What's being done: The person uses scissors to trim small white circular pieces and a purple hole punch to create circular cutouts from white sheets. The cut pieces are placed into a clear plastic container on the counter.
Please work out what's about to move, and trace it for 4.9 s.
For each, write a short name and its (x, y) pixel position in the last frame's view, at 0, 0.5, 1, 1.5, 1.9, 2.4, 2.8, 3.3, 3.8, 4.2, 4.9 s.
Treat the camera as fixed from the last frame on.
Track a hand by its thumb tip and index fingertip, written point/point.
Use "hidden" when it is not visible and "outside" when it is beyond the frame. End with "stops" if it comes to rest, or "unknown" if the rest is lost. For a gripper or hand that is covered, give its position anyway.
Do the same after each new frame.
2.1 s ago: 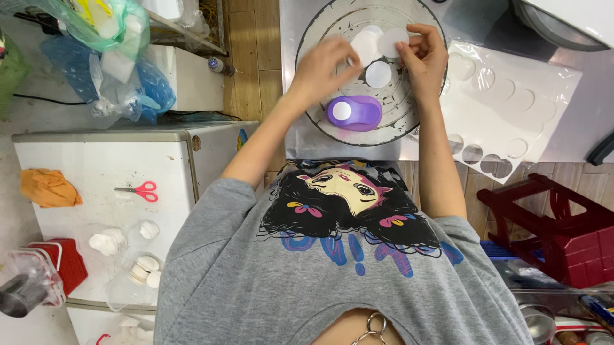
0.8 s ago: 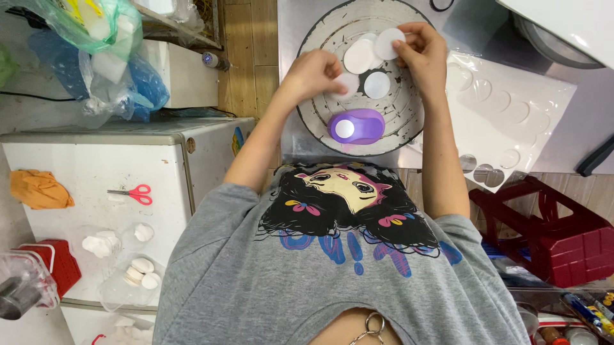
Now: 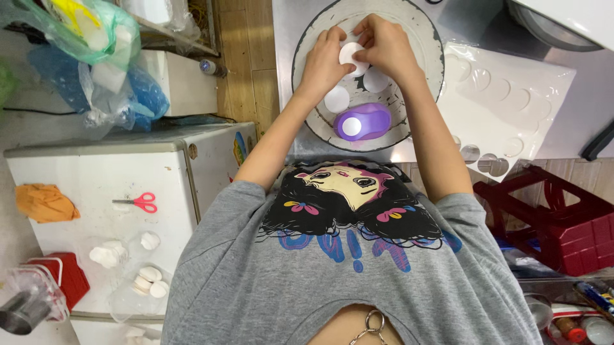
stack of white paper circles: (353, 58) (360, 65) (356, 70) (379, 115) (396, 125) (396, 108) (407, 105) (396, 119) (425, 98) (413, 93) (393, 91)
white paper circle: hidden hidden hidden hidden hidden hidden hidden hidden (346, 111) (368, 129) (368, 129)
left hand: (354, 69)/(342, 38) (354, 74)/(354, 45) (355, 78)/(349, 53) (374, 109)/(356, 110) (381, 136)/(364, 141) (371, 123)/(394, 101) (379, 125)/(409, 105) (391, 101)/(402, 85) (333, 77)/(339, 66) (345, 76)/(345, 70) (378, 82)/(371, 75)
right hand: (358, 57)/(362, 32) (372, 88)/(385, 70) (394, 61)/(402, 46) (412, 128)/(396, 86) (393, 155)/(400, 103) (391, 129)/(401, 90) (385, 134)/(399, 96) (387, 120)/(392, 97) (419, 103)/(429, 81) (407, 99)/(421, 75) (393, 97)/(411, 68)

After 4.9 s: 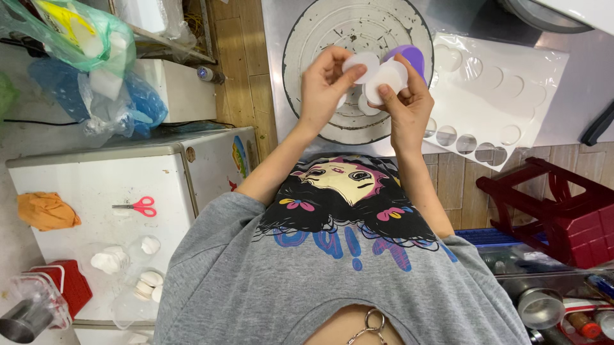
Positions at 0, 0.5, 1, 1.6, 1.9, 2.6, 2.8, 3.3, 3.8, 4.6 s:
stack of white paper circles: (380, 79) (378, 79) (374, 77) (368, 75) (381, 69) (321, 84) (321, 91) (352, 87) (354, 110) (359, 88)
left hand: (364, 70)/(357, 64) (371, 78)/(365, 67) (356, 73)/(357, 63) (347, 75)/(349, 62) (329, 64)/(331, 50) (315, 91)/(323, 75) (316, 92)/(325, 78) (306, 99)/(294, 93) (325, 116)/(328, 120) (342, 90)/(332, 83)
right hand: (381, 85)/(397, 56) (397, 82)/(394, 62) (399, 75)/(391, 64) (387, 75)/(386, 62) (395, 66)/(394, 56) (341, 70)/(341, 59) (353, 60)/(354, 48) (365, 81)/(363, 71) (375, 104)/(368, 94) (377, 93)/(380, 84)

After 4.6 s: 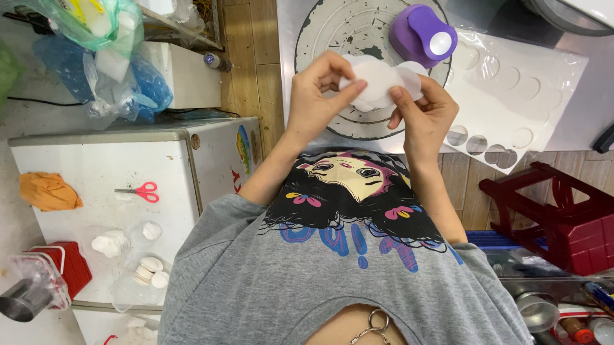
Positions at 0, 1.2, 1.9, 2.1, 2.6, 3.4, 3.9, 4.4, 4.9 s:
stack of white paper circles: (377, 82) (373, 83) (387, 92) (385, 94) (389, 82) (398, 103) (425, 81) (342, 170) (241, 242)
left hand: (360, 83)/(350, 75) (365, 81)/(348, 72) (376, 92)/(374, 55) (379, 97)/(375, 54) (372, 87)/(367, 48) (395, 112)/(393, 84) (428, 91)/(420, 78) (355, 162)/(337, 153) (254, 225)/(239, 221)
right hand: (396, 88)/(398, 79) (437, 89)/(431, 83) (393, 105)/(394, 99) (394, 125)/(402, 100) (410, 98)/(442, 57) (421, 80)/(385, 69) (456, 43)/(414, 55) (417, 91)/(402, 112) (359, 146)/(360, 145)

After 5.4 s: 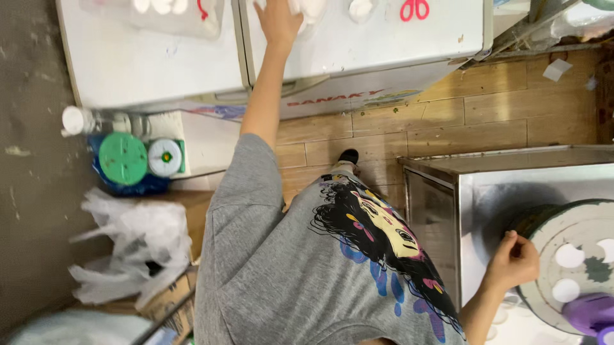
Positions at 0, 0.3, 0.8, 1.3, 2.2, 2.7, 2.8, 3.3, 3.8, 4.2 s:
stack of white paper circles: (378, 87) (353, 56) (315, 9) stops
white paper circle: (566, 290) (566, 290) (566, 290) (540, 264) (595, 299) (602, 323) (603, 324) (613, 312) (586, 297) (544, 225)
right hand: (511, 235)/(509, 239) (511, 228)/(509, 232) (543, 296)/(546, 295) (525, 294)/(528, 294) (610, 303)/(594, 292) outside/(600, 295) outside/(604, 297) (591, 308)/(602, 304) (569, 296)/(578, 300) (538, 233)/(544, 235)

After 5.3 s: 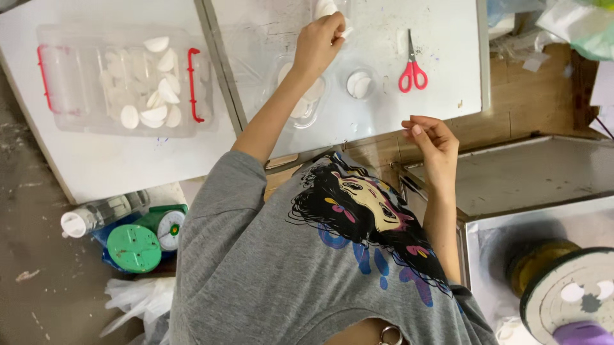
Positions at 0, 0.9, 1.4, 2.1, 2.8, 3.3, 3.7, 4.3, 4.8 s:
white paper circle: (343, 31) hidden hidden (394, 94) (381, 84) (360, 43) hidden hidden hidden
left hand: (341, 39)/(338, 31) (345, 25)/(348, 20) unknown
right hand: (415, 128)/(412, 118) (413, 147)/(413, 137) (409, 145)/(409, 135) (396, 105)/(394, 95) (394, 83)/(398, 80) (364, 39)/(380, 31) (357, 35)/(364, 13) (386, 62)/(381, 64) (415, 156)/(411, 153)

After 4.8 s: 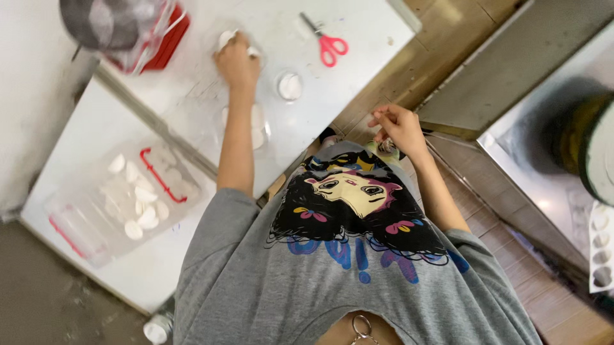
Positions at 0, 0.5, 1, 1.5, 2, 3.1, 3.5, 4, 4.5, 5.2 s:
white paper circle: outside outside outside outside outside outside outside outside (482, 120) hidden
left hand: (251, 54)/(245, 45) (313, 49)/(307, 49) outside outside outside outside outside outside (489, 127)/(482, 116) (252, 100)/(249, 99)
right hand: (376, 114)/(372, 113) (580, 155)/(581, 154) outside outside outside outside outside outside (492, 118)/(497, 111) (273, 44)/(269, 33)

